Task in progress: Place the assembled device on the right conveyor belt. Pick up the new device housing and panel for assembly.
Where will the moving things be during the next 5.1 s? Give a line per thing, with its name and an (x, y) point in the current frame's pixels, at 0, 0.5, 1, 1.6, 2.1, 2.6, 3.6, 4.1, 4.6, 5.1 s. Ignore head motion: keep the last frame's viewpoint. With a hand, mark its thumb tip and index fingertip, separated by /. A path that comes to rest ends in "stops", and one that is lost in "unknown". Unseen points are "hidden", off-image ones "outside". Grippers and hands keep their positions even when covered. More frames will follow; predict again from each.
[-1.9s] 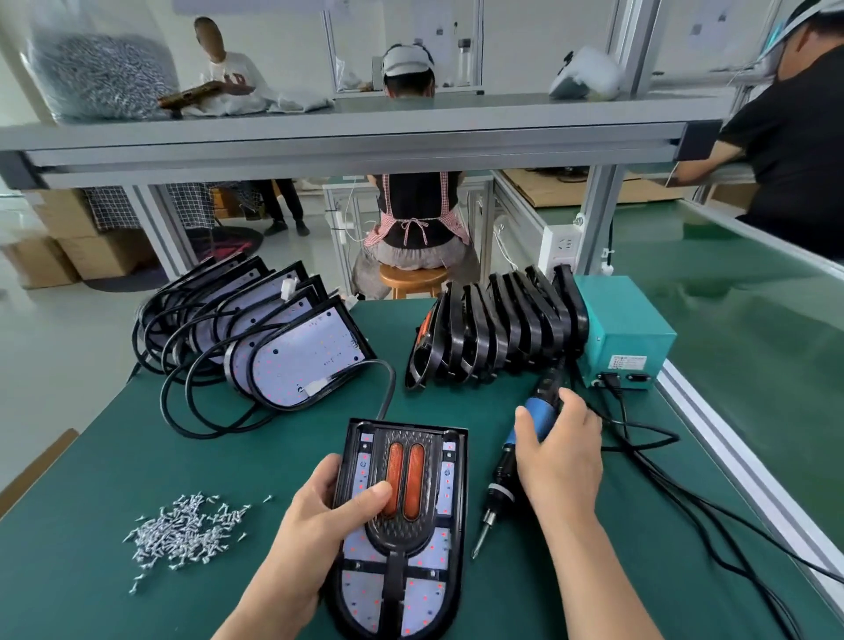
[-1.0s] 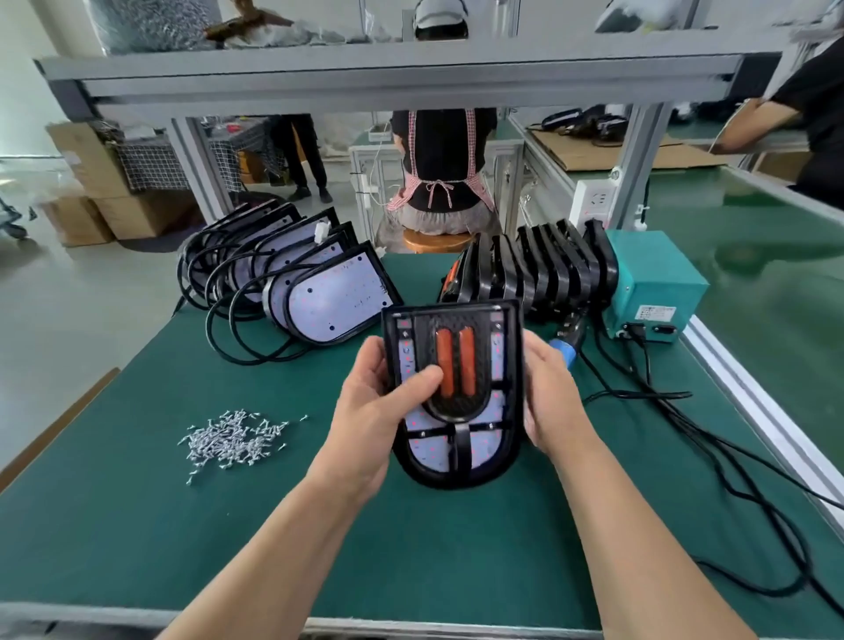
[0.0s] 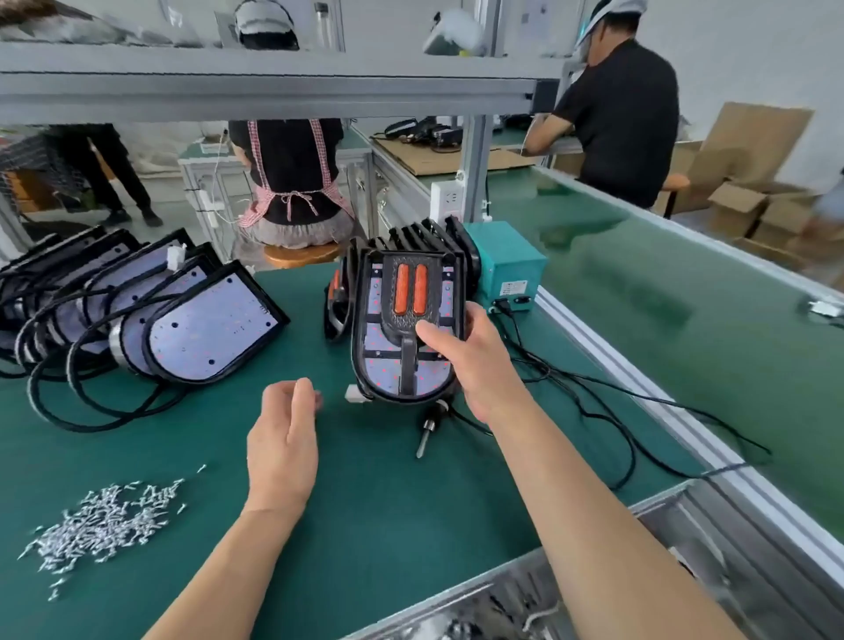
black lamp device with fitted orange-striped cover: (409, 325) (627, 296) (749, 328) (745, 342) (668, 338) stops
black housing with white LED panel and cable: (211, 327) (211, 327) (211, 327) (211, 327) (211, 327) (211, 327) (247, 325) (275, 335) (323, 354) (320, 352)
left hand: (300, 385)/(316, 392) (314, 391)/(322, 393) (317, 389)/(317, 386) (321, 387)/(328, 387) (319, 389)/(330, 389) (318, 392)/(324, 388) (194, 356)/(187, 378) (273, 364)/(267, 385) (186, 415)/(161, 415) (240, 407)/(246, 401)
right hand: (416, 326)/(431, 306) (623, 298)/(638, 303) (739, 326)/(770, 361) (729, 335)/(800, 358) (451, 311)/(477, 274) (351, 383)/(358, 349) (344, 381)/(336, 364) (342, 360)/(344, 354) (360, 375)/(367, 348) (363, 375)/(363, 346)

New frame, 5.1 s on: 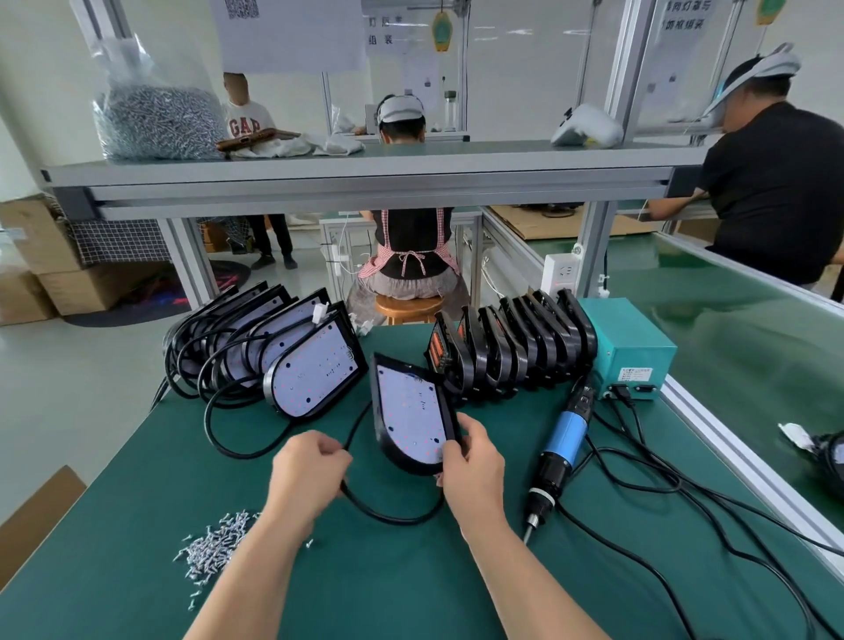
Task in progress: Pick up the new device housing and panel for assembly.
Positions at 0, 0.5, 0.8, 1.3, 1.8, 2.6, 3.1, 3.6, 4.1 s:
black housing with white LED panel and cable: (413, 414) (421, 469) (418, 484) (429, 491) (428, 491) stops
black cover frame with two orange strips: (440, 354) (440, 354) (440, 354) (443, 358) (450, 350) (427, 480) stops
left hand: (338, 458)/(343, 453) (351, 467)/(364, 490) (382, 476)/(377, 454) (389, 472)/(381, 445) (379, 468)/(381, 450) (366, 463)/(386, 458) (385, 460)/(392, 448) (394, 473)/(388, 451) (393, 469)/(394, 469)
right hand: (451, 444)/(454, 414) (472, 492)/(474, 482) (455, 464)/(477, 473) (459, 348)/(472, 337) (493, 343)/(493, 346) (471, 499)/(469, 442) (482, 517)/(471, 517) (411, 487)/(408, 437) (428, 502)/(413, 442)

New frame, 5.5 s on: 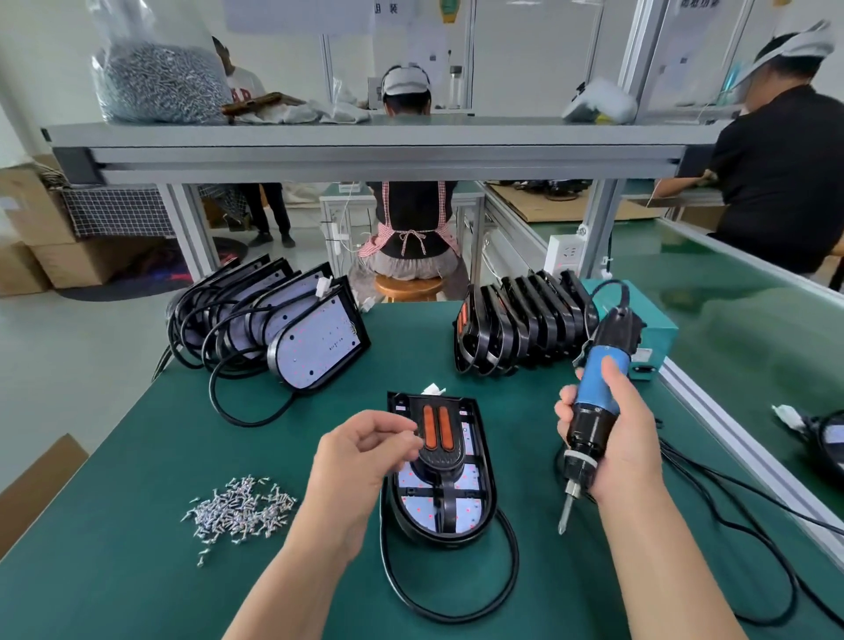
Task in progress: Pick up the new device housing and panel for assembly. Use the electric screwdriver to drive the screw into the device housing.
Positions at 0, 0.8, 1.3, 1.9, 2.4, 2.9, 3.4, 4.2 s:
blue and black electric screwdriver: (597, 396) (601, 361) (601, 360) (604, 358) (583, 304) (541, 306) (517, 304) (504, 306)
small silver screw: (419, 439) (453, 448) (454, 444) (456, 437) (483, 407) (470, 415) stops
left hand: (412, 441)/(416, 432) (449, 455)/(453, 448) (455, 454)/(450, 446) (456, 452)/(443, 403) (452, 435)/(412, 438) stops
right hand: (591, 361)/(575, 371) (591, 313)/(596, 323) (592, 313)/(596, 324) (601, 317)/(604, 328) (558, 273)/(576, 282) (517, 285)/(536, 292) (489, 296)/(508, 300) (476, 309)/(490, 295)

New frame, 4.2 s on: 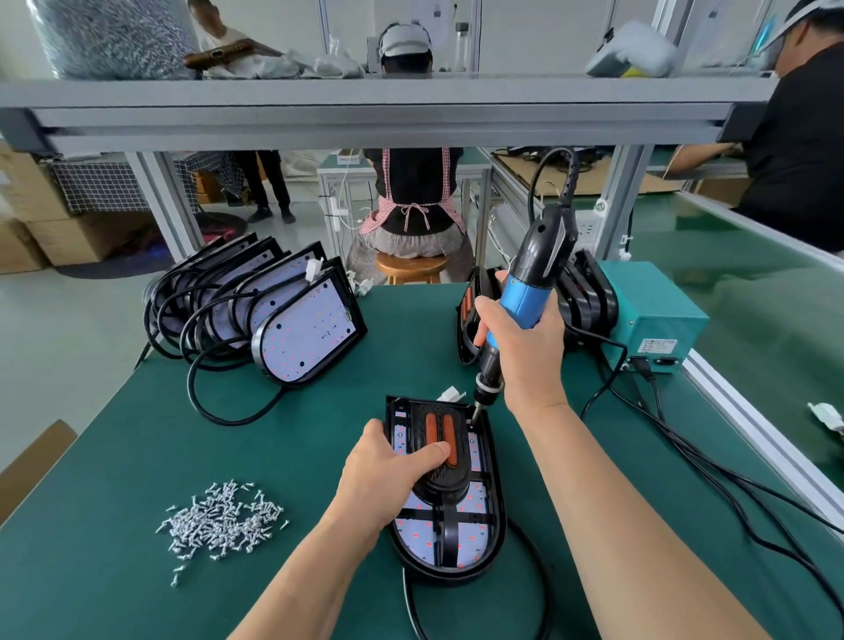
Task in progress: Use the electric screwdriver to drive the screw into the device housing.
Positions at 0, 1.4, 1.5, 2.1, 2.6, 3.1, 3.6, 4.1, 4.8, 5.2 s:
blue and black electric screwdriver: (520, 307) (604, 432) (602, 431) (597, 420) (629, 415) (627, 417) (622, 425) (614, 378) (551, 368) (521, 369)
small silver screw: hidden hidden hidden (415, 498) (465, 506) (467, 506) (460, 497) (489, 499) (480, 517) (477, 519)
left hand: (453, 443)/(412, 442) (275, 516)/(275, 511) (282, 520)/(274, 515) (406, 504)/(404, 500) (469, 514)/(462, 506) (472, 516)/(463, 511) (465, 510)/(469, 472) (451, 458)/(399, 452) (449, 460)/(402, 453) (449, 457)/(402, 443)
right hand: (481, 299)/(498, 282) (605, 386)/(589, 400) (603, 386)/(590, 400) (603, 369)/(590, 384) (627, 358)/(620, 374) (623, 360)/(624, 370) (615, 375)/(623, 384) (580, 343)/(595, 344) (503, 351)/(519, 340) (475, 363)/(499, 359)

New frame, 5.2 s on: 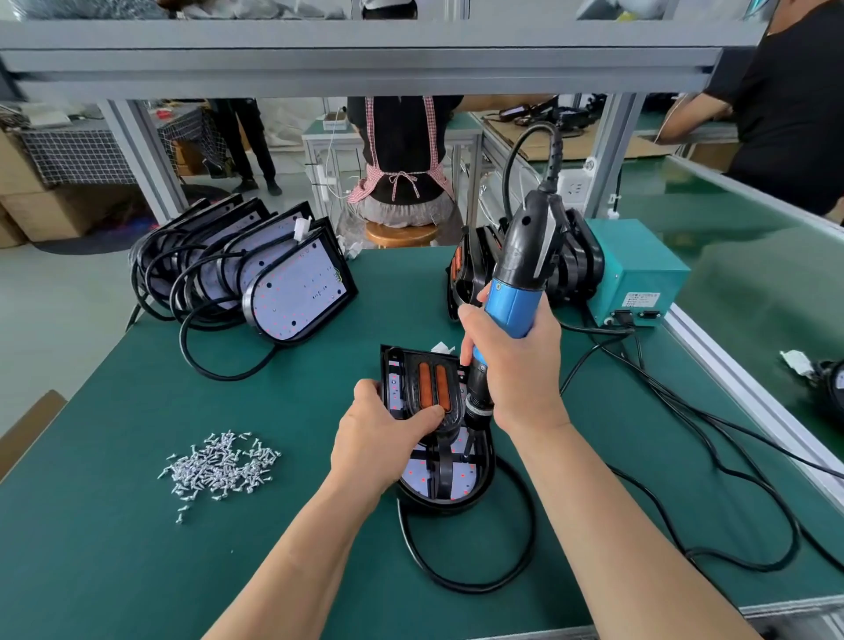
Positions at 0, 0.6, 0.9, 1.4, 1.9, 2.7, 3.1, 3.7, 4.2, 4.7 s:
blue and black electric screwdriver: (508, 314) (571, 303) (584, 356) (571, 384) (572, 385) (574, 386) (573, 349) (565, 330) (569, 337) (510, 307)
small silver screw: hidden hidden hidden hidden hidden hidden (409, 430) (426, 431) (426, 429) (421, 441)
left hand: (440, 405)/(395, 395) (447, 405)/(397, 401) (447, 405)/(398, 401) (330, 404)/(337, 403) (268, 450)/(281, 437) (234, 432)/(255, 431) (404, 431)/(401, 424) (417, 439)/(424, 423) (414, 421)/(423, 408) (434, 388)/(406, 401)
right hand: (463, 310)/(486, 305) (529, 284)/(541, 268) (565, 318)/(572, 329) (568, 342)/(559, 351) (569, 343)/(561, 352) (574, 344)/(564, 352) (569, 299)/(567, 313) (554, 277)/(561, 288) (556, 289)/(567, 299) (472, 281)/(489, 278)

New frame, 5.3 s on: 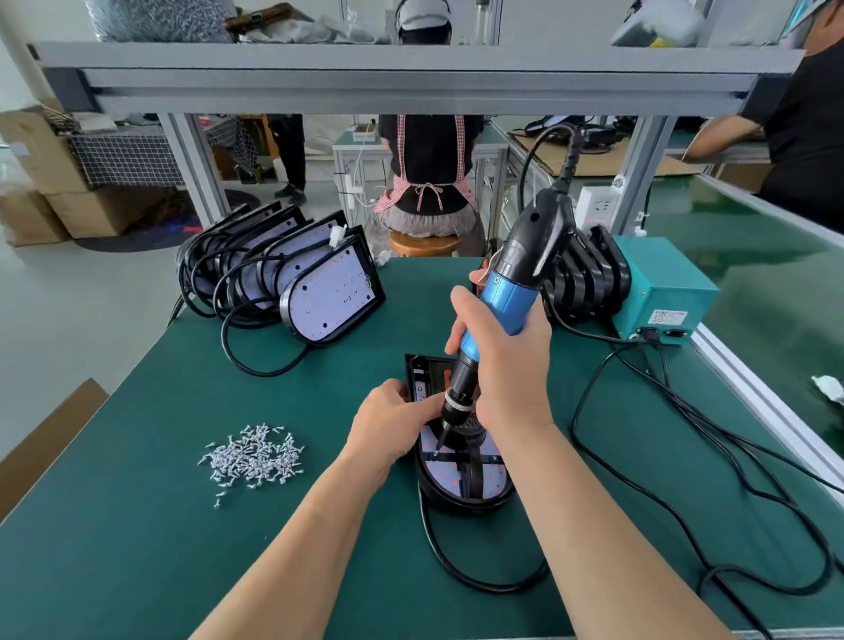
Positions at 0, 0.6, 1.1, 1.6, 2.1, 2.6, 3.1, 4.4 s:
blue and black electric screwdriver: (501, 307) (498, 310) (488, 321) (590, 331) (598, 397) (599, 399) (600, 400) (596, 385)
left hand: (453, 394)/(427, 404) (448, 397)/(422, 404) (443, 399)/(420, 408) (454, 397)/(432, 399) (325, 404)/(322, 413) (274, 444)/(278, 444) (274, 443)/(276, 440) (390, 412)/(389, 399)
right hand: (457, 291)/(476, 281) (455, 308)/(474, 299) (440, 318)/(449, 291) (555, 295)/(564, 288) (601, 354)/(588, 360) (603, 356)/(589, 362) (602, 358)/(589, 363) (596, 339)/(590, 350)

